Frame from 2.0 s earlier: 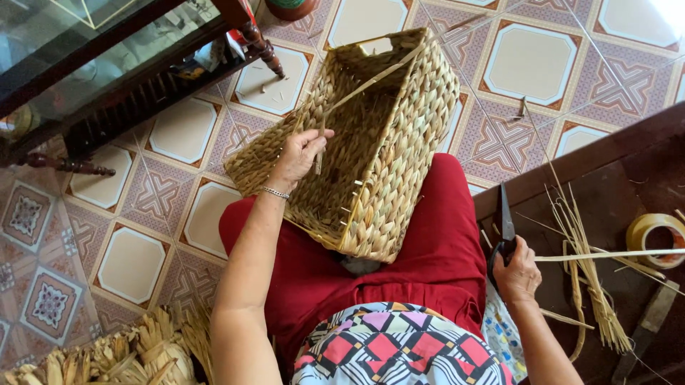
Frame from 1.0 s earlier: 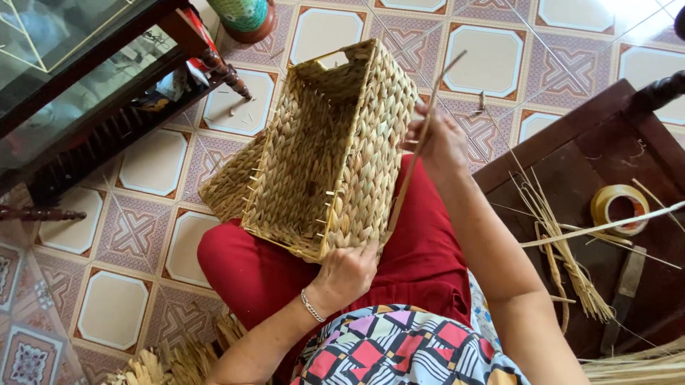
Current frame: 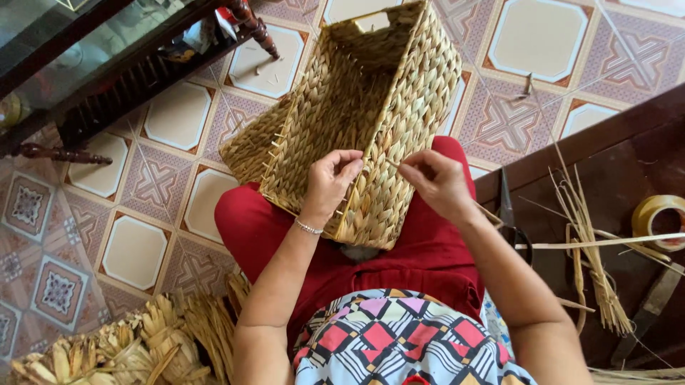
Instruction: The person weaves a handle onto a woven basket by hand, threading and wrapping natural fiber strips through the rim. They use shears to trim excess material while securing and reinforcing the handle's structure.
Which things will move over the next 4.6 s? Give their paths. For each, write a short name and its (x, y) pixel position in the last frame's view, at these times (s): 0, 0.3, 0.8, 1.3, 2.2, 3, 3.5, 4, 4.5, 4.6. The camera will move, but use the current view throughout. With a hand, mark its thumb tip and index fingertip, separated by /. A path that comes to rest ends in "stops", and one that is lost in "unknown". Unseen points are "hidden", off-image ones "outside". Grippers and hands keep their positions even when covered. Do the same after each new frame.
long natural fiber strip: (412, 171) (448, 196) (441, 189) (442, 186) (473, 203) (448, 191) (416, 253) (381, 232) (310, 154) (288, 150)
left hand: (359, 162)/(360, 156) (362, 164)/(362, 158) (361, 167)/(363, 162) (352, 160)/(361, 157) (346, 163)/(346, 159) (366, 167)/(363, 150) (370, 171)/(364, 174) (363, 165)/(363, 170) (289, 143)/(290, 141) (277, 137)/(273, 135)
right hand: (402, 170)/(402, 166) (385, 167)/(386, 168) (375, 166)/(383, 169) (377, 166)/(381, 169) (384, 168)/(387, 167) (399, 178)/(406, 174) (387, 215)/(387, 214) (374, 174)/(380, 170) stops

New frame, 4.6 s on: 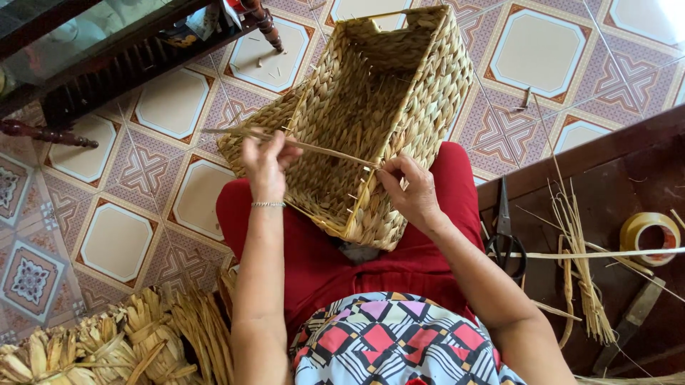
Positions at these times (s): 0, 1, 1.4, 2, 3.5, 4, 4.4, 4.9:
long natural fiber strip: (294, 144) (327, 154) (329, 155) (335, 153) (426, 210) (417, 203) (420, 207) (268, 100)
left hand: (283, 130)/(278, 128) (350, 162)/(349, 158) (360, 171)/(359, 159) (366, 170)/(361, 160) (383, 162)/(375, 168) (371, 182)/(366, 175) (374, 179)/(367, 170) (363, 168)/(364, 177)
right hand: (381, 173)/(388, 172) (377, 177)/(382, 172) (377, 178)/(383, 173) (378, 184)/(381, 172) (446, 203)/(440, 193) (403, 200)/(415, 204) (414, 206)/(416, 222) (393, 177)/(385, 160)

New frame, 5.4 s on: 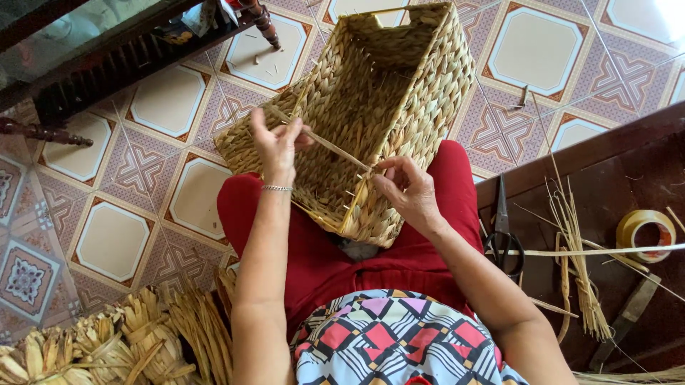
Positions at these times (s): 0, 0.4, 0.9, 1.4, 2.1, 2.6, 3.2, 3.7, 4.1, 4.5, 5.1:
long natural fiber strip: (316, 138) (305, 142) (335, 151) (349, 159) (353, 158) (403, 199) (430, 224) (416, 239) (414, 241) (408, 241) (303, 144)
left hand: (297, 119)/(275, 107) (283, 125)/(274, 113) (352, 163)/(351, 154) (364, 173)/(362, 164) (360, 171)/(362, 163) (366, 175)/(364, 165) (365, 169)/(369, 166) (378, 179)/(370, 175) (371, 178)/(368, 167) (376, 188)/(368, 172) (334, 151)/(333, 140)
right hand: (377, 179)/(380, 169) (377, 178)/(381, 167) (378, 176)/(384, 165) (378, 175)/(391, 167) (377, 184)/(382, 171) (455, 232)/(451, 232) (492, 276)/(493, 276) (409, 204)/(401, 200) (396, 210)/(403, 220) (398, 216)/(397, 224) (375, 185)/(371, 153)

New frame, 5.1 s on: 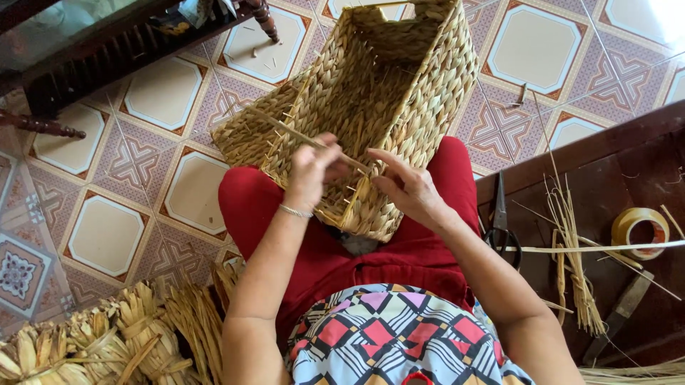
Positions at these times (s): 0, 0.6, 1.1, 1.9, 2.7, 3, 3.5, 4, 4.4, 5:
long natural fiber strip: (305, 139) (321, 146) (319, 149) (331, 149) (409, 212) (425, 222) (422, 221) (416, 216) (416, 227) (276, 139)
left hand: (336, 148)/(335, 137) (312, 151)/(300, 123) (312, 140)/(326, 151) (361, 176)/(362, 158) (364, 173)/(367, 165) (367, 181)/(367, 166) (366, 182)/(376, 161) (366, 183)/(364, 168) (371, 181)/(368, 167) (362, 167)/(359, 166)
right hand: (377, 182)/(373, 151) (380, 195)/(369, 178) (389, 191)/(369, 176) (373, 190)/(376, 176) (461, 251)/(463, 248) (481, 267)/(485, 263) (425, 219)/(421, 203) (399, 205)/(407, 220) (410, 213)/(406, 231) (380, 181)/(373, 154)

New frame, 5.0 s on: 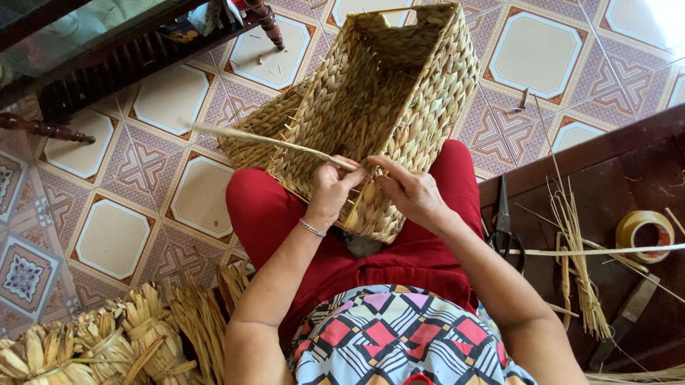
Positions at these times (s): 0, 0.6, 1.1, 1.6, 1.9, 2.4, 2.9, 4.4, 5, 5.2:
long natural fiber strip: (278, 142) (326, 146) (323, 151) (339, 156) (342, 155) (339, 156) (341, 153) (425, 223) (411, 222) (401, 217)
left hand: (363, 169)/(360, 168) (315, 130)/(272, 102) (296, 127)/(306, 135) (358, 177)/(357, 167) (363, 180)/(362, 170) (359, 182)/(355, 172) (360, 175)/(362, 167) (375, 178)/(372, 180) stops
right hand: (381, 182)/(374, 156) (385, 199)/(371, 184) (389, 200)/(373, 184) (392, 200)/(374, 183) (392, 199)/(376, 182) (394, 203)/(371, 184) (394, 201)/(375, 182) (478, 265)/(477, 265) (392, 209)/(400, 213) (390, 216)/(398, 223)

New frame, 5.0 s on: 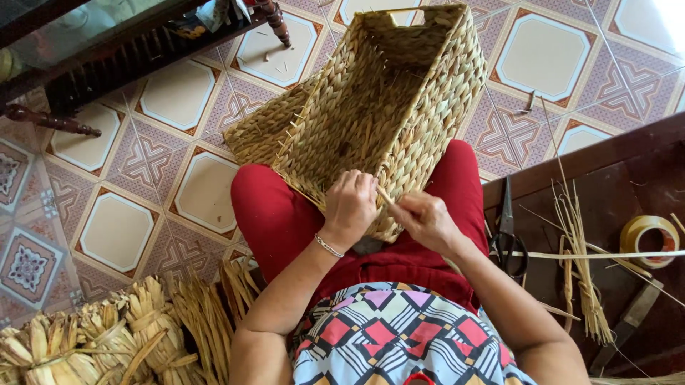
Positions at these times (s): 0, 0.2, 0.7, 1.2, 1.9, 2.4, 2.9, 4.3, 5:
long natural fiber strip: (412, 221) (402, 216) (347, 182) (303, 150) (334, 163) (337, 164) (345, 161) (412, 227) (403, 236)
left hand: (377, 180)/(369, 183) (376, 177)/(370, 180) (363, 181)/(360, 169) (291, 136)/(245, 119) (317, 142)/(336, 159) (355, 175)/(355, 167) (364, 180)/(364, 168) (371, 183)/(370, 180) (374, 182)/(366, 173)
right hand: (394, 208)/(401, 212) (392, 215)/(399, 222) (384, 215)/(389, 227) (380, 197)/(372, 183) (386, 200)/(371, 181) (388, 198)/(373, 182) (381, 196)/(376, 183) (454, 267)/(447, 248) (396, 231)/(402, 239)

